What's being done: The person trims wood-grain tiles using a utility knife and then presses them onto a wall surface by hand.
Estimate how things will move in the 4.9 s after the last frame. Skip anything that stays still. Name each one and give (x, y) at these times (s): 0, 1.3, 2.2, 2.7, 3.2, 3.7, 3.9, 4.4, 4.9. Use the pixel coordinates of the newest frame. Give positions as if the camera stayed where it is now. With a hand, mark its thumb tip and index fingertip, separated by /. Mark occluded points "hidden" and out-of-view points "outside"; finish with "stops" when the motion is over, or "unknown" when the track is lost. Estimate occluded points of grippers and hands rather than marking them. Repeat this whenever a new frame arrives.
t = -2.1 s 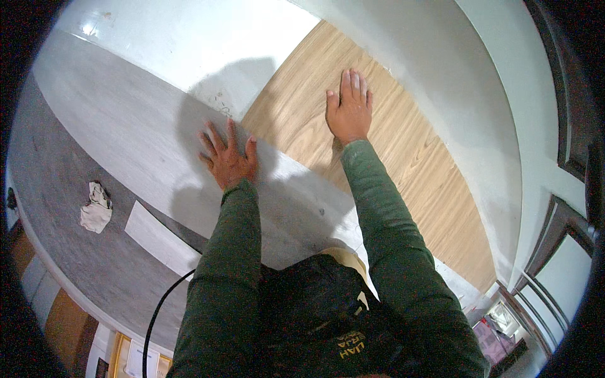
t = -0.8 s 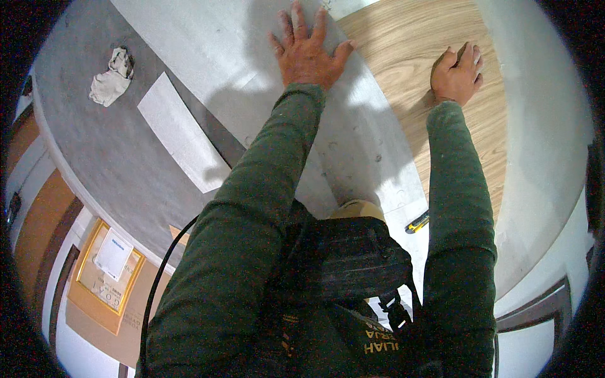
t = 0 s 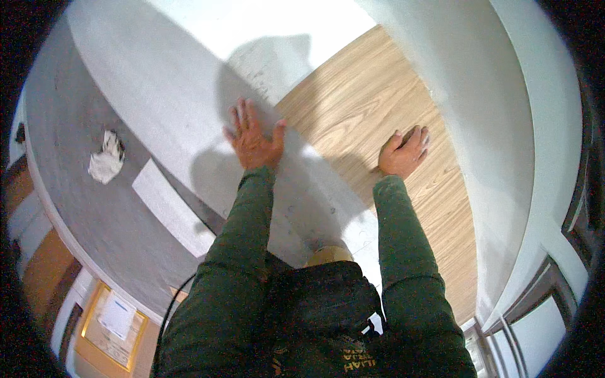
wood-grain tile: (341, 84) (341, 84) (341, 84) (333, 84) (347, 77) (305, 213) (298, 263) (279, 365) outside
yellow and black utility knife: hidden hidden hidden hidden hidden (395, 270) (406, 255) outside outside
left hand: (283, 122)/(246, 101) (391, 67)/(358, 31) (393, 67)/(359, 27) (389, 63)/(355, 29) (401, 55)/(356, 24) (382, 141)/(258, 65) (372, 215)/(218, 128) (322, 370)/(264, 333) outside/(252, 360)
right hand: (398, 134)/(419, 127) (390, 139)/(413, 130) (390, 140)/(412, 132) (390, 141)/(412, 132) (386, 136)/(409, 128) (397, 220)/(414, 217) (387, 229)/(404, 220) (407, 304)/(429, 280) outside

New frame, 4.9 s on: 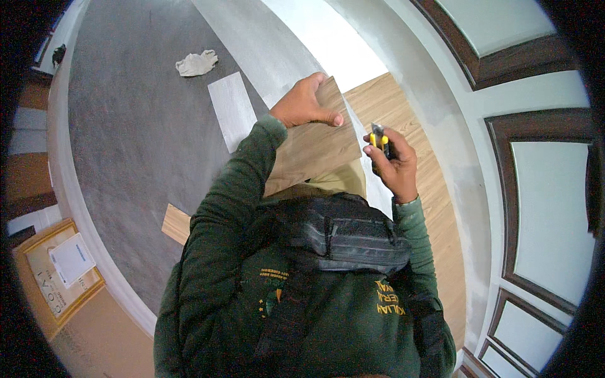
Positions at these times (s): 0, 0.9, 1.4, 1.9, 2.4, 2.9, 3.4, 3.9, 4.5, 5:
left hand: (344, 123)/(332, 83) (350, 128)/(341, 94) (347, 134)/(343, 99) (350, 136)/(345, 101) (348, 131)/(348, 100) (352, 138)/(350, 106) (351, 139)/(349, 105) (349, 133)/(349, 99) (348, 131)/(348, 102) (351, 140)/(349, 105)
right hand: (367, 149)/(378, 128) (379, 162)/(377, 146) (372, 166)/(370, 150) (370, 158)/(369, 145) (370, 159)/(367, 145) (369, 160)/(367, 147) (372, 151)/(367, 139) (370, 155)/(366, 142) (363, 150)/(363, 137) (370, 146)/(366, 134)

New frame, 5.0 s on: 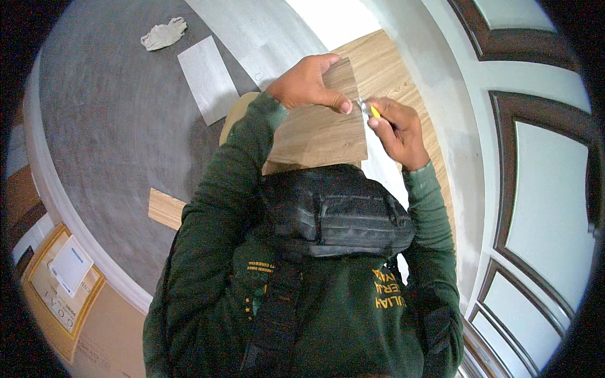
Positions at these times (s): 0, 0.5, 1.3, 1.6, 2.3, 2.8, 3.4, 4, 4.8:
wood-grain tile: (310, 127) (308, 122) (308, 120) (307, 121) (310, 124) (310, 129) (312, 128) (295, 120) (294, 121)
yellow and black utility knife: (374, 112) (372, 107) (370, 101) (367, 96) (371, 98) (374, 104) (371, 80) (366, 94) (349, 108)
left hand: (348, 112)/(344, 68) (346, 105)/(342, 63) (348, 106)/(346, 68) (346, 106)/(344, 69) (350, 109)/(347, 75) (347, 116)/(350, 83) (352, 118)/(350, 85) (329, 100)/(328, 63) (326, 99)/(332, 58)
right hand: (372, 120)/(366, 105) (365, 115)/(364, 99) (361, 108)/(361, 93) (359, 104)/(359, 90) (362, 105)/(362, 91) (366, 109)/(365, 96) (366, 84)/(363, 74) (375, 74)/(352, 73) (343, 117)/(338, 101)

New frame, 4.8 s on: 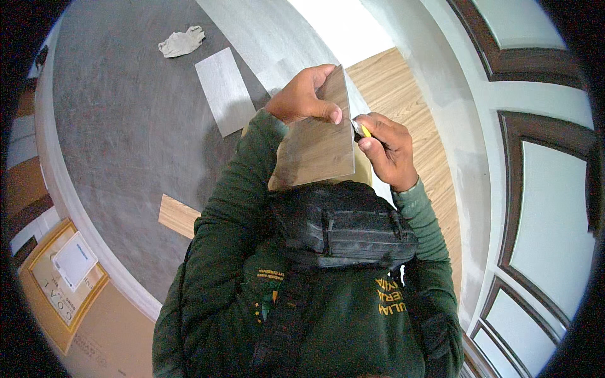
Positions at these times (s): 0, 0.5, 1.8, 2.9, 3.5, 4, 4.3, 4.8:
wood-grain tile: (312, 142) (317, 144) (321, 148) (321, 147) (325, 152) (321, 142) (321, 141) (316, 139)
yellow and black utility knife: (365, 132) (369, 128) (369, 102) (365, 97) (368, 79) (395, 125) (394, 134) (378, 155)
left hand: (343, 123)/(350, 81) (347, 126)/(355, 88) (351, 135)/(363, 100) (348, 133)/(357, 98) (353, 136)/(361, 99) (358, 127)/(355, 89) (358, 126)/(356, 88) (350, 118)/(351, 82)
right hand: (358, 142)/(354, 125) (363, 138)/(361, 122) (362, 108)/(362, 96) (360, 103)/(358, 91) (365, 81)/(362, 76) (395, 131)/(385, 117) (391, 140)/(384, 128) (372, 164)/(367, 146)

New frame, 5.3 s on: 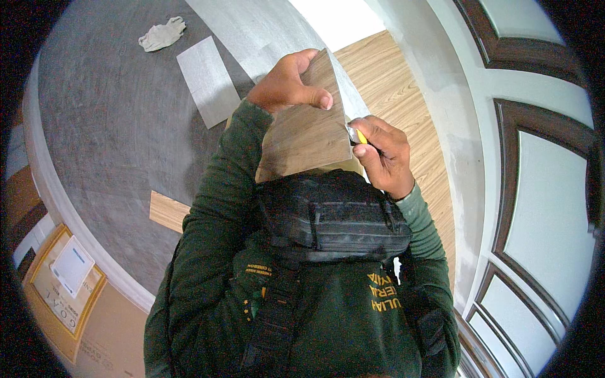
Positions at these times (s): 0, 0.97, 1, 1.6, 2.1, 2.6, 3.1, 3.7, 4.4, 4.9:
wood-grain tile: (301, 130) (299, 128) (298, 129) (297, 128) (304, 136) (301, 138) (306, 140) (305, 138) (311, 137) (313, 140)
yellow and black utility knife: (361, 138) (359, 135) (358, 136) (352, 112) (366, 122) (364, 118) (369, 109) (367, 102) (370, 98) (368, 86)
left hand: (334, 105)/(334, 66) (331, 102)/(330, 60) (331, 101)/(329, 60) (332, 105)/(332, 65) (342, 119)/(342, 74) (343, 121)/(341, 78) (344, 124)/(346, 82) (347, 122)/(346, 84) (350, 121)/(347, 88) (352, 124)/(350, 88)
right hand: (354, 147)/(349, 128) (355, 142)/(348, 125) (354, 142)/(347, 125) (348, 117)/(344, 103) (361, 131)/(358, 113) (359, 126)/(357, 111) (362, 114)/(361, 101) (363, 105)/(360, 94) (365, 104)/(362, 92) (363, 93)/(362, 82)

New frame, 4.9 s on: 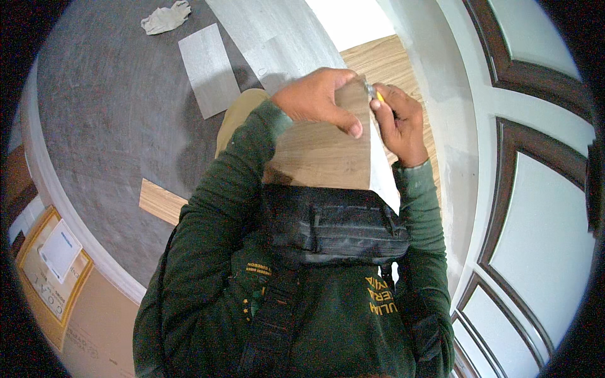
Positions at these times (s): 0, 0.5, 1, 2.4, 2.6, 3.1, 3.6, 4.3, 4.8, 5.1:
wood-grain tile: (316, 145) (318, 146) (320, 125) (312, 52) (332, 35) (342, 24) (345, 37) (357, 34) (350, 37) (350, 41)
yellow and black utility knife: (379, 97) (382, 96) (392, 127) (360, 145) stops
left hand: (357, 133)/(359, 95) (361, 139)/(360, 102) (358, 110)/(336, 73) (310, 7)/(306, 15) outside outside (357, 3)/(354, 1) (377, 1)/(369, 3) stops
right hand: (372, 103)/(372, 91) (375, 98)/(374, 90) (403, 106)/(384, 103) (366, 128)/(381, 117) (382, 85)/(396, 80) unknown

